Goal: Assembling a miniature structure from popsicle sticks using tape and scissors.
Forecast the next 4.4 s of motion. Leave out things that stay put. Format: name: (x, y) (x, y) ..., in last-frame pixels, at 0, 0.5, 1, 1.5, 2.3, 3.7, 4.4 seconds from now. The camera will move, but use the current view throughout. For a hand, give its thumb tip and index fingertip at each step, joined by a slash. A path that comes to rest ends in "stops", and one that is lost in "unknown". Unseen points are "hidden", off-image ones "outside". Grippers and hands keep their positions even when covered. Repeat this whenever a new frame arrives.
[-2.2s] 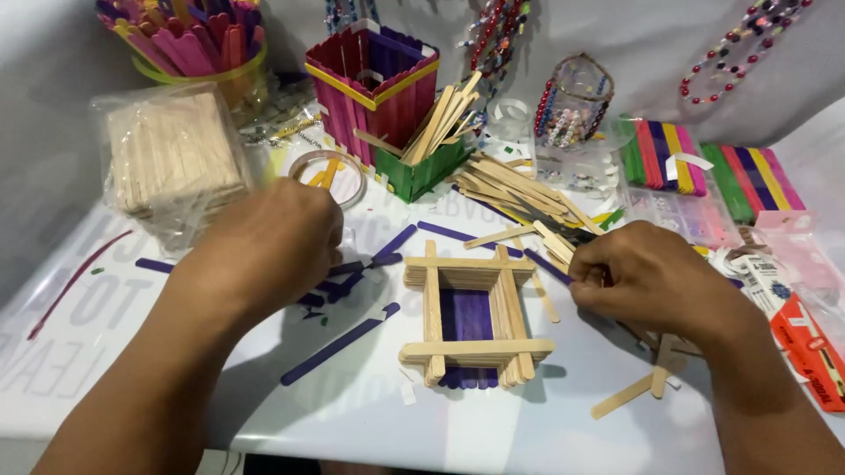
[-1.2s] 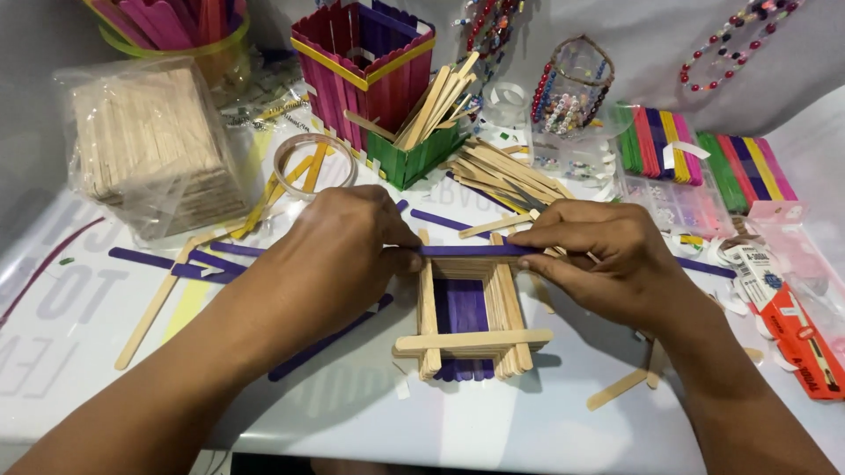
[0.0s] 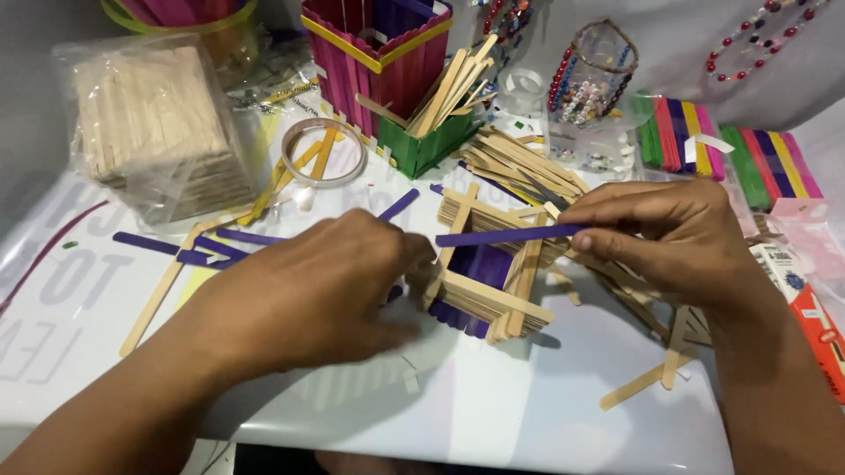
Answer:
square popsicle-stick structure with purple base: (483, 268) (474, 318) stops
purple popsicle stick: (512, 235) (498, 246) (476, 261) stops
purple popsicle stick: (251, 237) (251, 237) (251, 237) (251, 237) (251, 237) (439, 267) (478, 334)
left hand: (409, 330)/(417, 297) (387, 271)/(429, 178) (410, 274)/(382, 286) (410, 273)/(372, 280) (416, 278)/(379, 274) (415, 268)/(442, 271) (406, 347)/(382, 360)
right hand: (577, 248)/(570, 215) (557, 251)/(550, 222) (530, 275)/(520, 247) (530, 280)/(523, 256) (531, 285)/(523, 255) (555, 251)/(569, 203) (550, 343)/(553, 332)

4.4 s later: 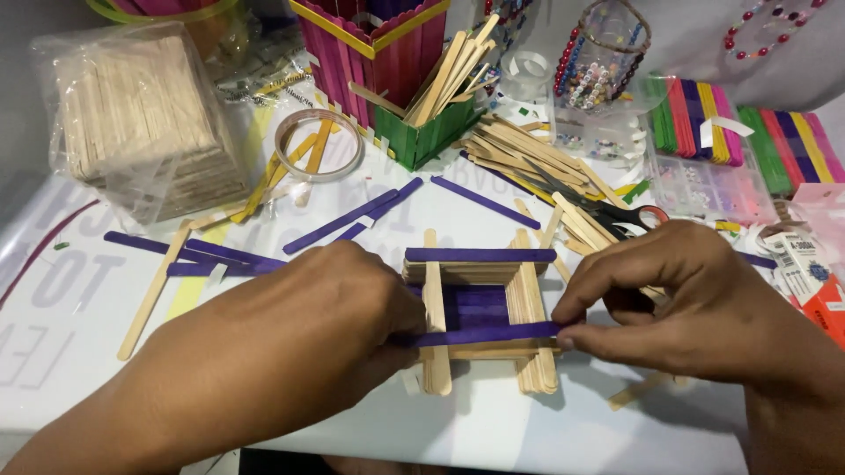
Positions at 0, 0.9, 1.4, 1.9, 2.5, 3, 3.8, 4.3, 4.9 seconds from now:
purple popsicle stick: (486, 334) (497, 352) stops
purple popsicle stick: (341, 222) (341, 222) (341, 222) (341, 222) (393, 188) (512, 319) (448, 309) (446, 313) (443, 324)
left hand: (411, 348)/(386, 361) (420, 373)/(404, 382) (421, 365)/(385, 373) (271, 213)/(251, 259) (357, 234)/(364, 241) (514, 360)/(490, 356) (392, 408)/(402, 335) (430, 359)/(402, 349) (428, 362)/(408, 368)
right hand: (562, 343)/(566, 332) (564, 361)/(569, 348) (568, 363)/(559, 352) (605, 281)/(602, 241) (590, 240)/(596, 202) (524, 281)/(525, 206) (449, 254)/(432, 212) (448, 260)/(436, 224) (436, 270)/(431, 247)

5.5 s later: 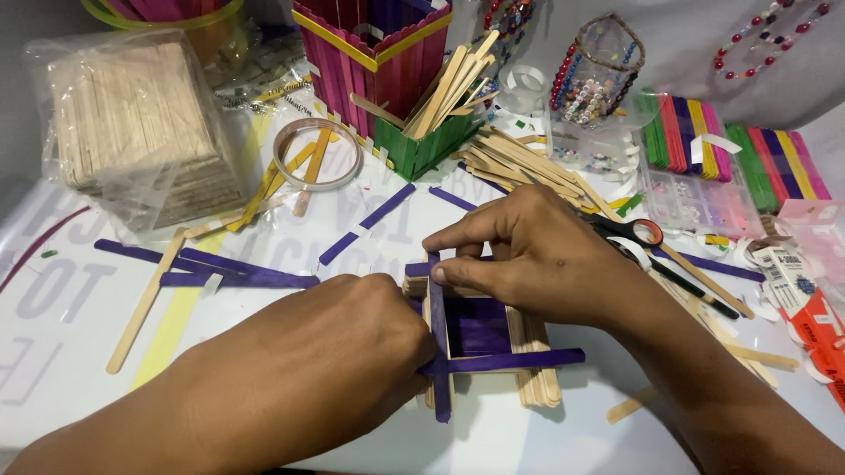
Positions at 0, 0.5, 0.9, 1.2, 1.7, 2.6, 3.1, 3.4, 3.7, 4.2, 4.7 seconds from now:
purple popsicle stick: (420, 269) (420, 269) (420, 269) (420, 269) (420, 269) (480, 269) (479, 271) (478, 276) (490, 261) (489, 259) (496, 263)
purple popsicle stick: (438, 335) (442, 334) (442, 333) (443, 311) (442, 309) (461, 326) stops
left hand: (432, 368)/(396, 380) (410, 380)/(439, 404) (418, 385)/(409, 397) (452, 447)/(413, 389) (470, 403)/(420, 394) (414, 298)/(378, 298) (409, 281)/(370, 299) (425, 289)/(377, 292) (413, 294)/(366, 283) (424, 273)/(388, 283) (428, 273)/(387, 289)
right hand: (436, 276)/(424, 252) (434, 276)/(424, 251) (440, 250)/(422, 222) (431, 254)/(426, 229) (430, 250)/(429, 252) (469, 290)/(464, 266) (468, 287)/(467, 280) (519, 294)/(497, 235) (557, 288)/(526, 226) (558, 287)/(560, 272) (555, 288)/(551, 263)

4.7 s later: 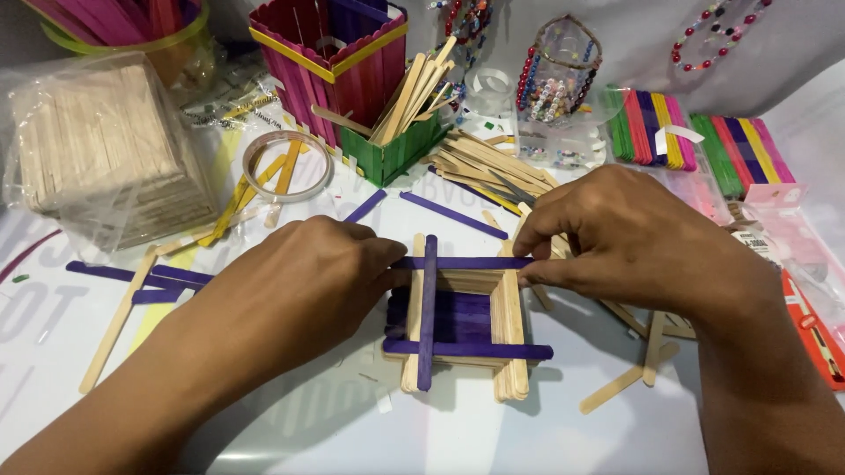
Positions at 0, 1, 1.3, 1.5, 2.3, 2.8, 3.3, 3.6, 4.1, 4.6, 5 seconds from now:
purple popsicle stick: (465, 263) (469, 259) (469, 260) (470, 259) (446, 245) (435, 248) (429, 239) (427, 247) (382, 218) (356, 223) (356, 223)
purple popsicle stick: (428, 313) (419, 308) (420, 308) (417, 304) (417, 304) (417, 304) (417, 304) (417, 304) (422, 310) (531, 196) (546, 241)
left hand: (398, 276)/(358, 294) (400, 290)/(438, 281) (400, 295)/(443, 279) (403, 261)/(418, 238) (404, 271)/(362, 281) (397, 272)/(367, 280) (406, 259)/(371, 275) (414, 258)/(371, 266) (352, 218)/(316, 260) (424, 338)/(373, 335) (396, 357)/(394, 357)
right hand: (525, 284)/(520, 260) (531, 283)/(541, 277) (539, 284)/(534, 270) (535, 306)/(542, 287) (532, 365)/(539, 354) (538, 280)/(518, 226) (482, 256)/(463, 231) (477, 231)/(463, 217) (452, 286)/(427, 271) (572, 214)/(563, 206) (542, 226)/(529, 201)

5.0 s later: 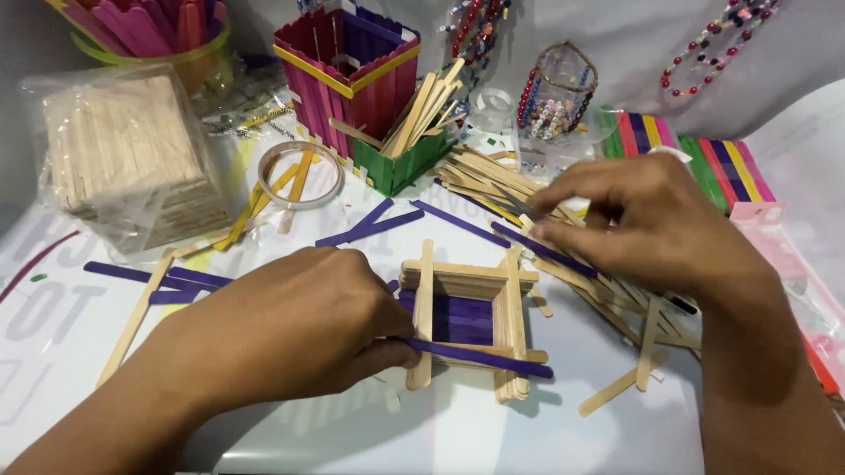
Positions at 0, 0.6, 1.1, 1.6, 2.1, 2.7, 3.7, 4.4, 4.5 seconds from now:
purple popsicle stick: (473, 356) (419, 231) (270, 112) (312, 161) (357, 213) (419, 281) (369, 265) (466, 230) (463, 228)
roll of white double-sided tape: (300, 175) (300, 175) (300, 175) (310, 167) (492, 241) (521, 264) (548, 271) (542, 268) (539, 266)
left hand: (406, 358)/(403, 359) (406, 191)/(412, 207) (303, 110)/(290, 147) (299, 178)/(301, 193) (425, 221)/(424, 239) (449, 283)/(459, 246) (400, 213)/(387, 239) (456, 252)/(460, 247) (452, 251)/(459, 241)
right hand: (543, 236)/(531, 213) (442, 267)/(456, 246) (634, 120)/(643, 87) (605, 138)/(609, 102) (532, 229)/(510, 185) (522, 291)/(492, 230) (507, 256)/(514, 250) (477, 238)/(491, 248) (475, 241)/(487, 250)

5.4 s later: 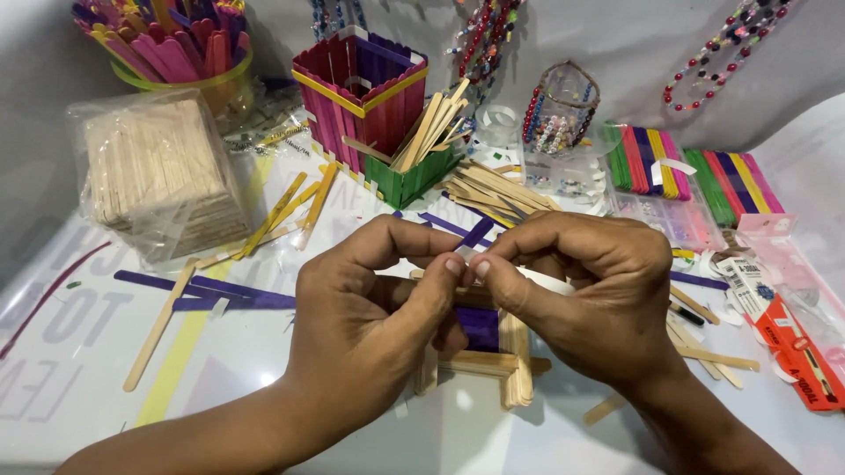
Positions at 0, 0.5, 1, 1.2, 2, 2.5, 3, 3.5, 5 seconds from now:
purple popsicle stick: (467, 243) (462, 258) (463, 288) (471, 283) (471, 248) (384, 239) (350, 221) (364, 180) (378, 211)
roll of white double-sided tape: (535, 280) (524, 291) (534, 301) (537, 294) (528, 263) (444, 221) (392, 198) (387, 216) (398, 147)
black scissors with red-lined handles: (571, 241) (571, 241) (571, 241) (571, 241) (571, 241) (571, 241) (571, 241) (572, 239) (513, 195)
left hand: (460, 263)/(455, 267) (454, 265)/(441, 289) (460, 283)/(455, 279) (468, 293)/(477, 279) (469, 266)/(467, 262) (403, 189)/(401, 190) (368, 165)/(372, 165) (378, 181)/(373, 185) (361, 158)/(352, 148)
right hand: (479, 262)/(492, 265) (469, 271)/(486, 277) (475, 288)/(490, 273) (481, 283)/(502, 271) (476, 249)/(487, 247) (627, 171)/(629, 151) (605, 264)/(599, 237) (606, 260)/(592, 236) (587, 264)/(484, 232)

